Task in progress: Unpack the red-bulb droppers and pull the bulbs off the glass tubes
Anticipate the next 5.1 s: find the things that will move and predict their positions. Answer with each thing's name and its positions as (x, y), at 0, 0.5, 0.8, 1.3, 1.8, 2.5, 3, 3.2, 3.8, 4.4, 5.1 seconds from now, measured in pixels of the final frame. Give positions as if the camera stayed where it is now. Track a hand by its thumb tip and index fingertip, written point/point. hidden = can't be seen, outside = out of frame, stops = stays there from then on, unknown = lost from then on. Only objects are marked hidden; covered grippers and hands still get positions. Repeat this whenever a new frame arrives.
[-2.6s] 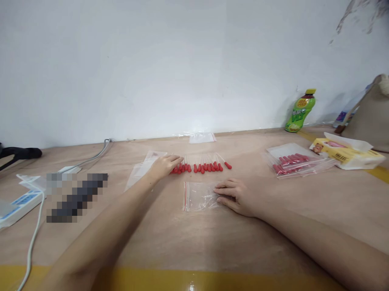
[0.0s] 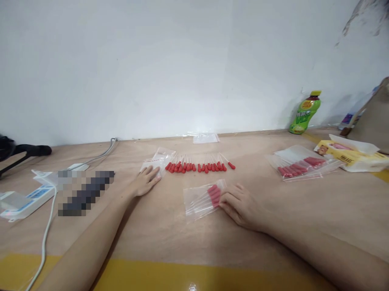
clear zip bag for droppers: (205, 199) (208, 207) (205, 206) (201, 204) (199, 202) (205, 197) (203, 195) stops
bunch of red-bulb droppers: hidden hidden hidden hidden hidden hidden hidden hidden hidden (213, 190) (228, 144)
left hand: (159, 176)/(159, 168) (215, 202)/(221, 185) (212, 198)/(219, 183) (212, 191)/(219, 192) (202, 185)/(208, 186) (206, 216)/(206, 183) (206, 213)/(206, 180) (206, 213)/(206, 179) (207, 213)/(207, 179) (206, 214)/(206, 181) (204, 212)/(203, 183)
right hand: (224, 203)/(223, 206) (225, 185)/(225, 192) (223, 193)/(217, 195) (221, 193)/(219, 196) (224, 196)/(221, 199) (212, 199)/(210, 194) (211, 196)/(206, 192) (209, 197)/(205, 187) (208, 199)/(206, 189) (209, 192)/(207, 193) (234, 143)/(230, 142)

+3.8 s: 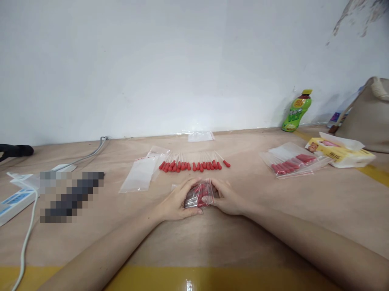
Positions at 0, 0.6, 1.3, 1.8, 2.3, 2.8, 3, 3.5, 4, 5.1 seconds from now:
bunch of red-bulb droppers: hidden (208, 189) (223, 142) (194, 165) (192, 164) hidden hidden hidden hidden hidden
bunch of red-bulb droppers: hidden hidden (199, 198) (199, 198) (199, 199) (202, 200) (203, 200) (231, 164) (206, 162) hidden
left hand: (202, 214)/(202, 179) (201, 214)/(201, 181) (199, 212)/(198, 183) (199, 213)/(199, 183) (198, 212)/(198, 181) (200, 210)/(202, 182) (200, 211)/(202, 183) (197, 216)/(202, 193) (198, 209)/(199, 188) (184, 197)/(186, 179)
right hand: (203, 198)/(201, 188) (204, 191)/(202, 193) (229, 141)/(225, 141) (192, 164)/(191, 164) (217, 176)/(217, 179) (205, 205)/(205, 198) (207, 204)/(208, 200) (239, 158)/(237, 156) (205, 160)/(200, 159) (247, 160)/(251, 160)

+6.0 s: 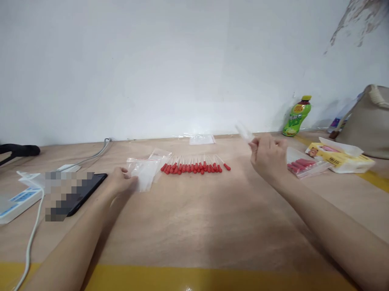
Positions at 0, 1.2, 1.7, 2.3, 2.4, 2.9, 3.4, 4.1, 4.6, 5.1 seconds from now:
clear zip bag for droppers: (141, 173) (133, 181) stops
clear zip bag for droppers: (250, 139) (208, 195) (206, 197) (205, 199) (205, 199) (205, 201) (203, 198) (203, 195) stops
bunch of red-bulb droppers: hidden hidden hidden hidden hidden hidden hidden (210, 191) (223, 181) (241, 143)
left hand: (137, 176)/(126, 172) (211, 206)/(216, 184) (212, 189)/(219, 183) (210, 191)/(222, 188) (211, 190)/(222, 188) (215, 197)/(210, 198) (203, 186)/(210, 186) (204, 205)/(204, 184) (201, 204)/(201, 182) (201, 203)/(200, 182)
right hand: (252, 143)/(253, 144) (226, 186)/(224, 187) (222, 191)/(222, 192) (222, 191)/(222, 195) (221, 193)/(221, 196) (223, 193)/(221, 198) (221, 189)/(215, 190) (209, 196)/(208, 188) (227, 181)/(227, 176) (248, 143)/(246, 138)

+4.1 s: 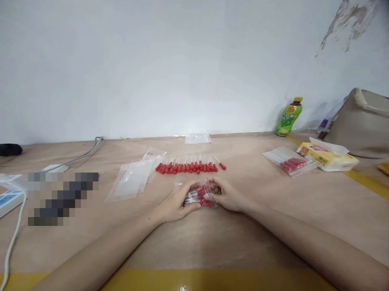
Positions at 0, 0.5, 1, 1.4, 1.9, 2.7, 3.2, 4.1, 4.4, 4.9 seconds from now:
bunch of red-bulb droppers: (205, 191) (219, 181) (237, 143) (209, 164) (207, 164) hidden hidden hidden hidden hidden
bunch of red-bulb droppers: hidden (202, 199) (203, 198) (202, 199) (202, 198) (206, 196) (211, 195) (231, 145) (207, 156) (198, 163)
left hand: (199, 205)/(200, 184) (197, 204)/(197, 182) (196, 204)/(196, 182) (196, 204)/(195, 180) (197, 205)/(197, 182) (197, 203)/(199, 184) (198, 208)/(201, 185) (196, 210)/(198, 192) stops
right hand: (205, 196)/(203, 188) (222, 181)/(222, 176) (243, 142)/(241, 137) (209, 161)/(203, 161) (219, 180)/(218, 182) (210, 201)/(207, 199) (212, 198)/(214, 196) (230, 145)/(232, 143) (208, 155)/(204, 154) (196, 163)/(196, 161)

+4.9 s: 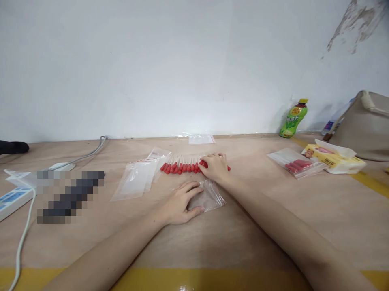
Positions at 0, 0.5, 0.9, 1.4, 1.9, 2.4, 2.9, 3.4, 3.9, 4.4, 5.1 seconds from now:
clear zip bag for droppers: (207, 196) (207, 196) (207, 196) (207, 196) (207, 196) (207, 196) (201, 200) (194, 201) (145, 170) (134, 179) (134, 179)
clear zip bag with red droppers: (290, 162) (290, 162) (290, 162) (290, 162) (290, 162) (290, 162) (290, 162) (289, 158) (242, 167) (211, 200) (211, 200)
bunch of red-bulb droppers: (204, 163) (204, 163) (207, 163) (207, 164) (204, 164) (212, 164) (213, 164) hidden hidden hidden hidden
left hand: (203, 210)/(206, 190) (203, 210)/(205, 189) (203, 210)/(205, 190) (203, 210)/(206, 190) (203, 210)/(205, 189) (203, 210)/(205, 189) (195, 187)/(199, 182) (189, 186)/(185, 188) (133, 171)/(132, 165) (181, 173)/(180, 171) (211, 196)/(219, 186)
right hand: (201, 163)/(201, 161) (203, 163)/(200, 161) (207, 163)/(206, 160) (210, 160)/(207, 160) (202, 164)/(204, 165) (206, 166)/(208, 164) (243, 181)/(238, 178) (289, 165)/(292, 166) (250, 172)/(248, 172) (231, 185)/(231, 187) (219, 192)/(216, 191)

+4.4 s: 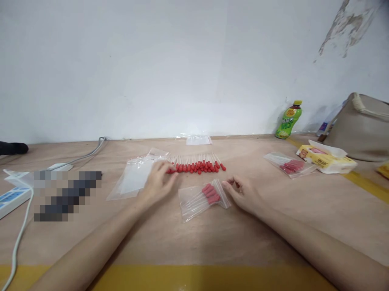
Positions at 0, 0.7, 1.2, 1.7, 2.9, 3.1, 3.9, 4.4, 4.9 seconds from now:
bunch of red-bulb droppers: hidden hidden hidden hidden hidden hidden (210, 189) (216, 187) (217, 142)
left hand: (176, 173)/(176, 171) (205, 195)/(213, 186) (208, 190)/(216, 190) (208, 191)/(214, 192) (200, 186)/(207, 183) (199, 208)/(200, 184) (199, 208)/(199, 185) stops
right hand: (225, 184)/(225, 186) (214, 191)/(211, 191) (217, 194)/(216, 197) (217, 195)/(217, 198) (216, 188)/(211, 190) (210, 190)/(208, 193) (207, 191)/(205, 190) (222, 186)/(218, 183) (222, 140)/(221, 138)

